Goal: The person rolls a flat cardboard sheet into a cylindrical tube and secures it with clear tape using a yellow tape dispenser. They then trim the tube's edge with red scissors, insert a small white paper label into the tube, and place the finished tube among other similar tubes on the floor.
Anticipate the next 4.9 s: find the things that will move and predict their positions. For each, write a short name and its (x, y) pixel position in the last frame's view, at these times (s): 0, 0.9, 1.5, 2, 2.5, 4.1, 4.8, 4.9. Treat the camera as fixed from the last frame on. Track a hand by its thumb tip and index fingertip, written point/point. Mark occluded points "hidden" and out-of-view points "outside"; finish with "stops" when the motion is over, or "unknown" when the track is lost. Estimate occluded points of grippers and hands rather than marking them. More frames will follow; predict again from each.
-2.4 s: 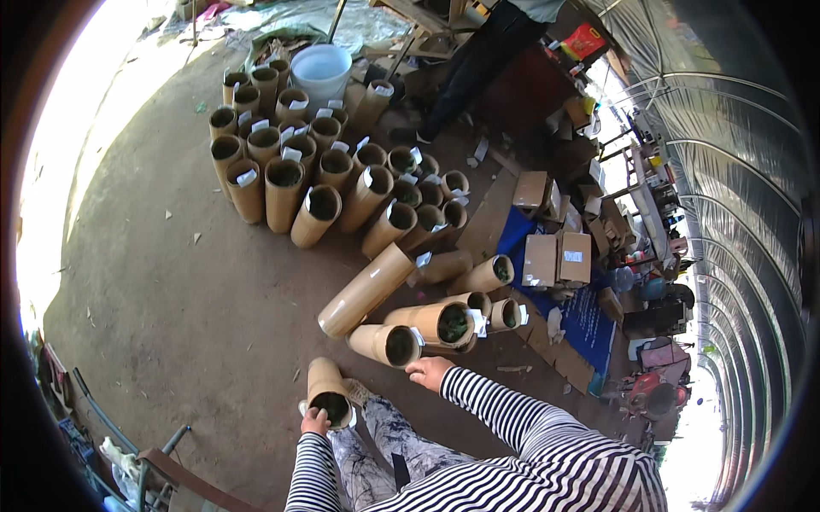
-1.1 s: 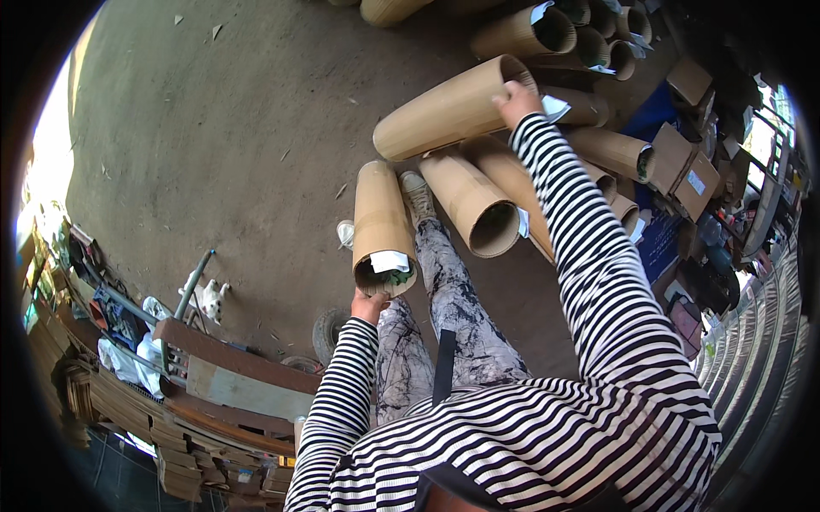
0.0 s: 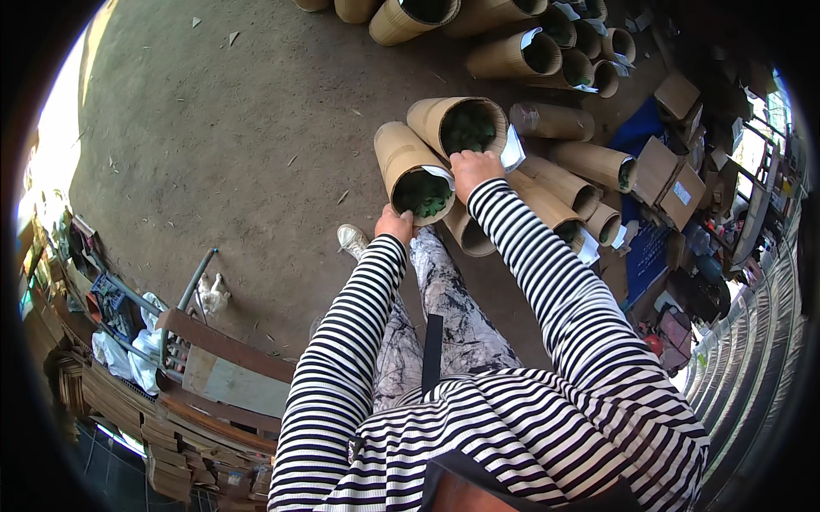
cardboard tube with white label: hidden (304, 457) (304, 457) (304, 457) (304, 457) (304, 457) (311, 433) (307, 428)
cardboard tube with white label: hidden (328, 466) (328, 466) (329, 464) (332, 433) (336, 437) (325, 475) (332, 485)
left hand: (406, 213)/(401, 211) (361, 372)/(358, 363) (331, 396)/(327, 389) (317, 492)/(316, 491) (314, 458)/(315, 459) (318, 450)/(320, 451) (314, 480)/(314, 474) (337, 494)/(335, 493)
right hand: (458, 165)/(458, 163) outside outside outside (299, 497)/(289, 487) (370, 388)/(374, 373) (307, 456)/(297, 444) (304, 442)/(299, 433)

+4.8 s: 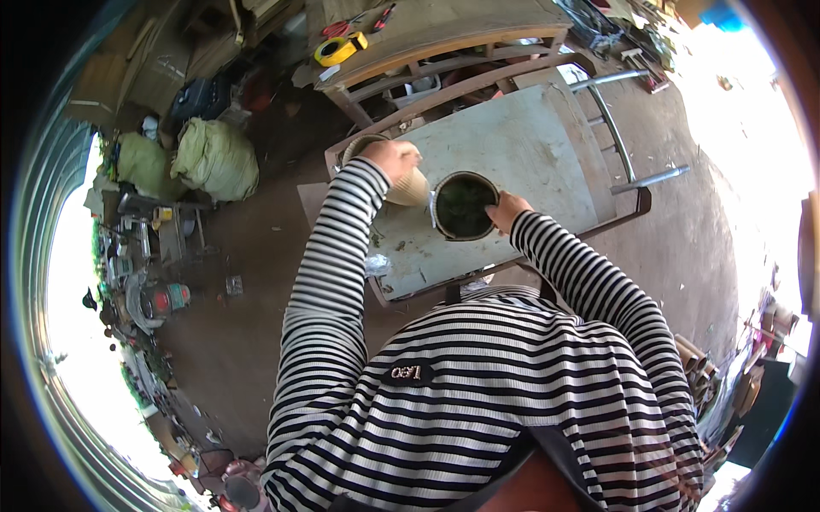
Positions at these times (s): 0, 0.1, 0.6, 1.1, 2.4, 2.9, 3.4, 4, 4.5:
cardboard tube with white label: (464, 206) (475, 210) (503, 227) (608, 310) (621, 351) (637, 351) (619, 375) (615, 383) (615, 383)
cardboard tube with white label: (395, 177) (378, 181) (380, 178) (378, 171) (691, 243) (669, 242) (641, 240) (647, 297) (601, 378)
left hand: (415, 162)/(411, 160) (337, 162)/(338, 159) (360, 185)/(374, 208) (343, 167)/(357, 175) (694, 220)/(693, 219) (680, 220)/(676, 219) (654, 223)/(652, 222) (662, 289)/(659, 287) (653, 344)/(651, 345)
right hand: (482, 208)/(496, 204) (495, 217)/(506, 220) (532, 236)/(535, 251) (617, 338)/(611, 346) (601, 355)/(599, 357) (622, 351)/(624, 343) (607, 366)/(612, 362) (605, 368)/(608, 361) (609, 312)/(605, 308)

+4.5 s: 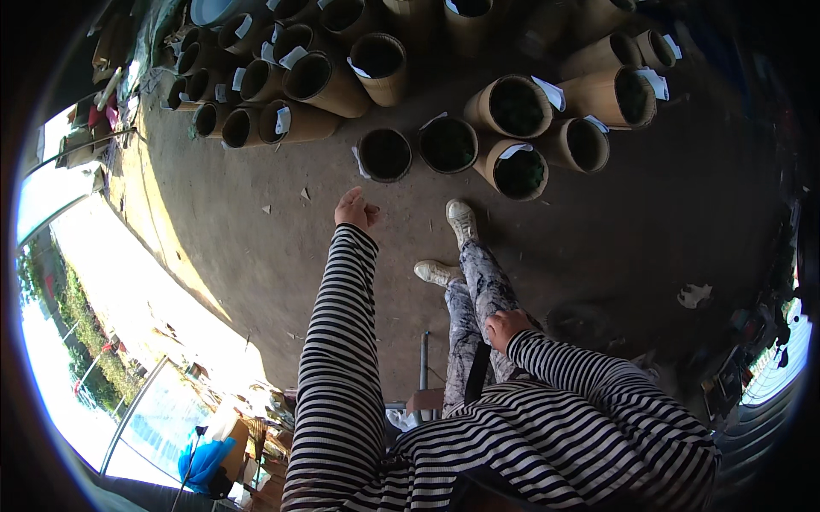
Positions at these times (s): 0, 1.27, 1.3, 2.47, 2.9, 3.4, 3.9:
left hand: (361, 200)/(360, 188) (325, 249)/(327, 228) (324, 249)/(326, 227) (451, 264)/(454, 253) (429, 264)/(431, 252) (330, 333)/(334, 320) (360, 327)/(363, 315)
right hand: (489, 328)/(491, 327) (485, 344)/(486, 342) (481, 345)/(483, 343) (383, 345)/(382, 342) (340, 352)/(339, 349) (296, 356)/(295, 353) (305, 362)/(305, 355)

